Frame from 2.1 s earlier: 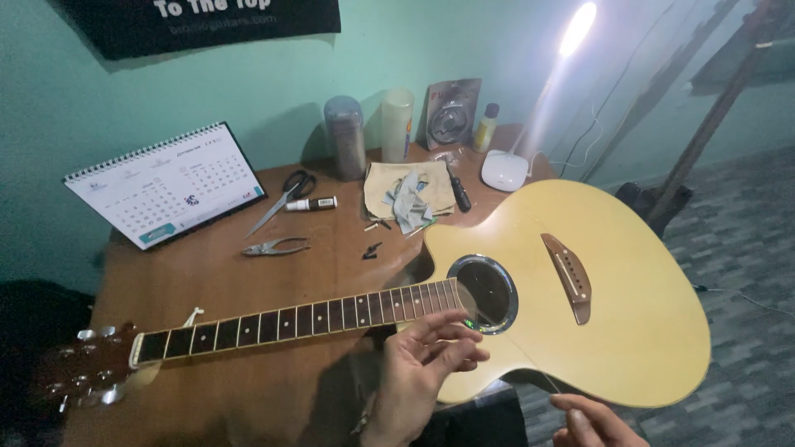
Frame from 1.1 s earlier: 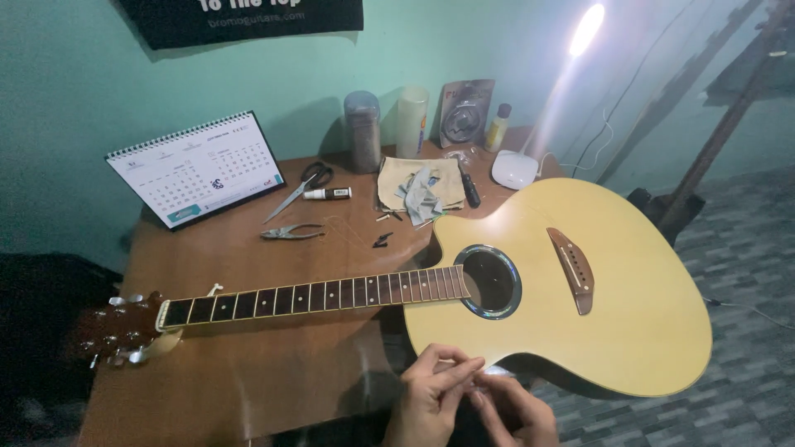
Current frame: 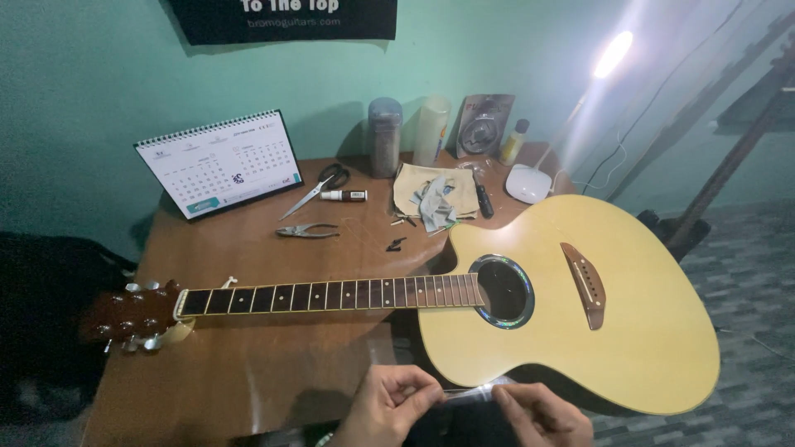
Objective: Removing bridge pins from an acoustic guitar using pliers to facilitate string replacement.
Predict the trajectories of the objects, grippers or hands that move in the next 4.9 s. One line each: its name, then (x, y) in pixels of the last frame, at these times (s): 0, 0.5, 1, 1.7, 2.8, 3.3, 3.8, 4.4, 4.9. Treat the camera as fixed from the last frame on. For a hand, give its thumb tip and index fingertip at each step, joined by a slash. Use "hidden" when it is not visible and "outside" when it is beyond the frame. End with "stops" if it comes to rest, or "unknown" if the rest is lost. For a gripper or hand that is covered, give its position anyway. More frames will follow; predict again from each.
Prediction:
thin metal guitar string: (467, 390) (457, 393) (476, 365) (467, 389) (464, 431) (449, 420) (468, 402) (466, 408) (476, 378)
left hand: (441, 391)/(446, 398) (419, 382)/(424, 400) (443, 372)/(474, 390) (468, 402)/(475, 425) (467, 435)/(425, 443) (421, 402)/(384, 417) (415, 385)/(392, 409) (414, 363)/(419, 401) (441, 384)/(441, 412)
right hand: (491, 394)/(491, 399) (484, 413)/(486, 420) (492, 371)/(485, 361) (475, 394)/(464, 395) (462, 435)/outside (491, 431)/outside (513, 400)/(540, 429) (463, 423)/(469, 393) (504, 376)/(503, 371)

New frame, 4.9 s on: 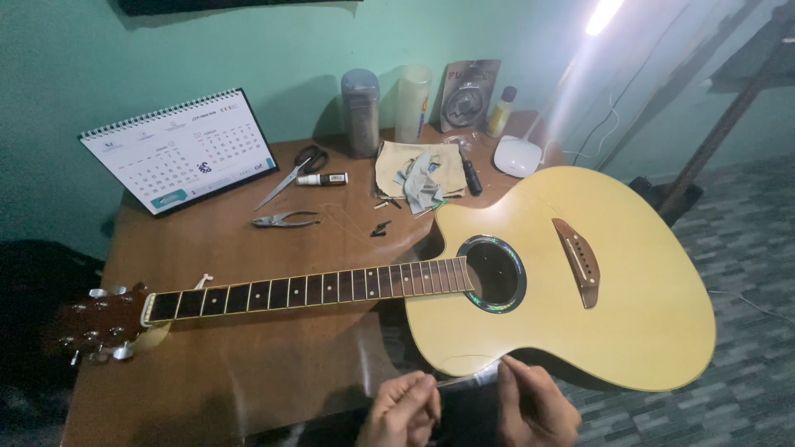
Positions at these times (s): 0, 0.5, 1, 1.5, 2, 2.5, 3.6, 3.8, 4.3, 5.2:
thin metal guitar string: (467, 370) (453, 368) (474, 387) (470, 375) (458, 363) (479, 371) (452, 367) (457, 368) (477, 369) (476, 375)
left hand: (432, 376)/(433, 405) (424, 375)/(413, 328) (469, 387)/(474, 386) (456, 369)/(453, 382) (438, 352)/(440, 358) (410, 345)/(425, 360) (451, 357)/(454, 339) (456, 355)/(458, 347) (470, 363)/(473, 349) (467, 376)/(470, 359)
right hand: (496, 368)/(494, 363) (481, 376)/(479, 368) (477, 392)/(471, 394) (483, 377)/(485, 372) (452, 397)/(458, 380) (520, 369)/(521, 351) (466, 357)/(456, 345) (473, 359)/(466, 344) (497, 353)/(485, 353) (495, 359)/(482, 364)

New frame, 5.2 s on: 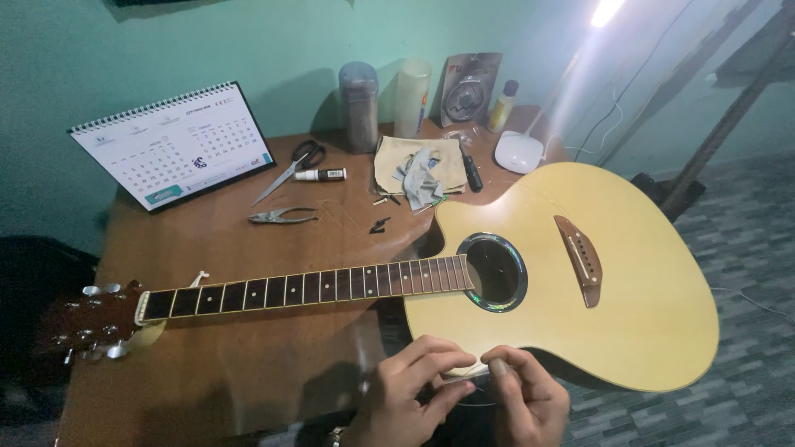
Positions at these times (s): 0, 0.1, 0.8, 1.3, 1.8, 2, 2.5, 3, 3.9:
thin metal guitar string: (478, 379) (477, 380) (473, 386) (473, 384) (469, 385) (470, 372) (455, 363) (463, 372) (479, 380)
left hand: (469, 381)/(473, 363) (469, 378)/(474, 367) (466, 384)/(471, 368) (467, 383)/(467, 364) (463, 372)/(466, 371) (474, 390)/(474, 350) (435, 334)/(439, 340) (448, 338)/(449, 344) (478, 378)/(479, 370)
right hand: (497, 361)/(484, 367) (496, 363)/(482, 368) (492, 369)/(479, 373) (490, 364)/(478, 365) (487, 365)/(475, 368) (482, 362)/(467, 360) (485, 361)/(483, 357) (478, 355)/(483, 349) (482, 373)/(472, 379)

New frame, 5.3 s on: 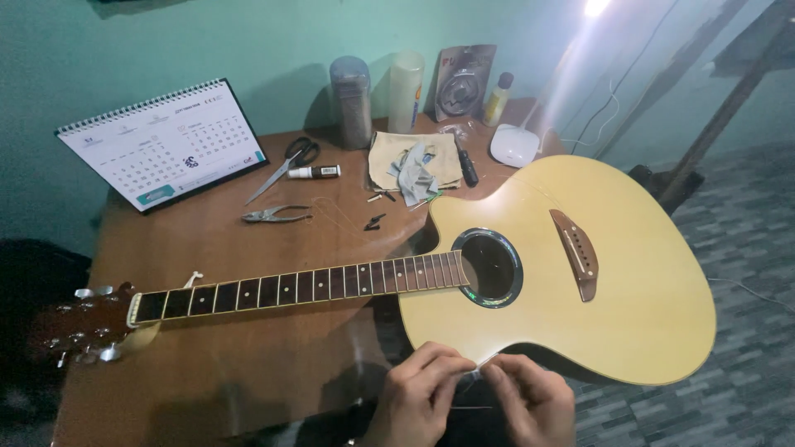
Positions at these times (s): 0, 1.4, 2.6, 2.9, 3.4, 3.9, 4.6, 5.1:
thin metal guitar string: (475, 385) (477, 387) (472, 381) (471, 392) (447, 383) (465, 380) (459, 398) (457, 392)
left hand: (463, 374)/(471, 363) (473, 380)/(471, 382) (455, 363)/(452, 365) (462, 367)/(461, 378) (425, 358)/(430, 321) (444, 336)/(429, 377) (448, 360)/(426, 400) (438, 352)/(426, 390)
right hand: (486, 368)/(483, 379) (484, 377)/(485, 376) (489, 378)/(495, 357) (471, 376)/(473, 366) (490, 371)/(484, 358) (493, 360)/(481, 366) (468, 377)/(466, 351) (480, 375)/(468, 372)

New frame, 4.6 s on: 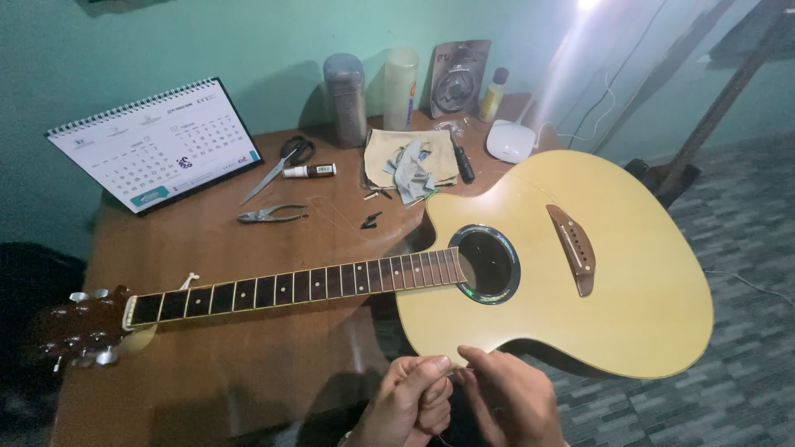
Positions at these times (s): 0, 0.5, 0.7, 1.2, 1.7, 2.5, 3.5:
thin metal guitar string: (457, 395) (455, 390) (459, 379) (432, 341) (461, 382) (454, 375) (440, 357)
left hand: (446, 358)/(424, 397) (436, 349)/(424, 388) (427, 346)/(450, 397) (376, 314)/(388, 337) (456, 352)/(455, 385) (423, 326)/(424, 360) (411, 322)/(412, 351)
right hand: (466, 374)/(464, 349) (478, 372)/(466, 369) (488, 363)/(471, 361) (515, 364)/(515, 334) (476, 427)/(454, 407) (484, 362)/(476, 382) (525, 385)/(516, 371)

